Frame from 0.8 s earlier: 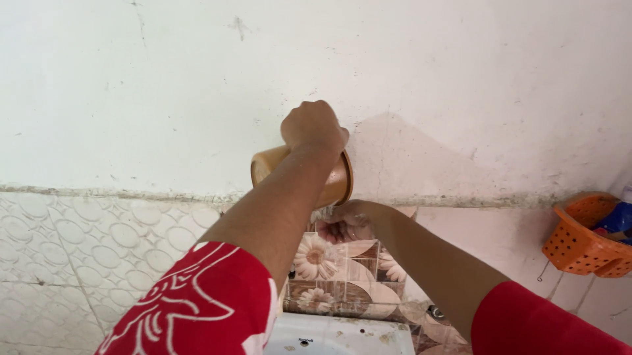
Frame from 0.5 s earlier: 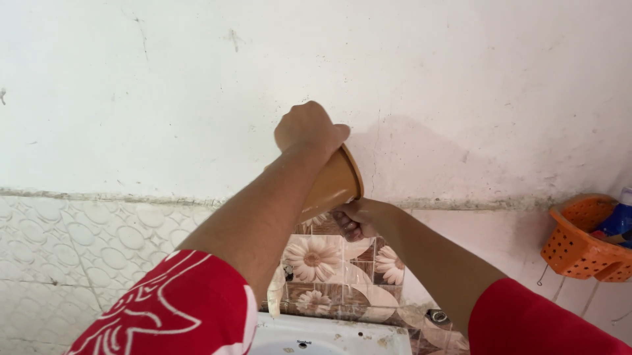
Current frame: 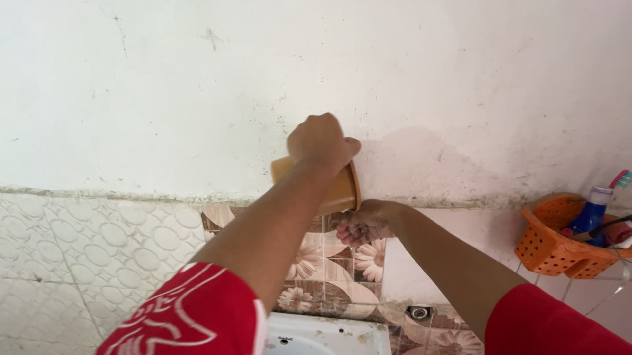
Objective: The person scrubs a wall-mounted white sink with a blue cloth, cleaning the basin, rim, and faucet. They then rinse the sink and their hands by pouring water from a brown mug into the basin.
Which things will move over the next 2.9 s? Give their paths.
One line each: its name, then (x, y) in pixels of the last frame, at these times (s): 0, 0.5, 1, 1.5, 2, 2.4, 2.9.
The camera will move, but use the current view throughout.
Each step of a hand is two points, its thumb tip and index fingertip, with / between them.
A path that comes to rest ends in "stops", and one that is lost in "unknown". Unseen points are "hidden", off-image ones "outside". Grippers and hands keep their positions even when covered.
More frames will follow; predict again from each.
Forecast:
brown plastic mug: (321, 185) (296, 211) (308, 223) (445, 278) outside outside outside
left hand: (353, 143)/(332, 150) (294, 155)/(283, 174) (277, 186)/(274, 210) (376, 256)/(367, 259) outside outside outside
right hand: (343, 221)/(342, 230) (345, 220)/(331, 184) (329, 232)/(336, 214) (467, 300)/(479, 277) outside outside outside

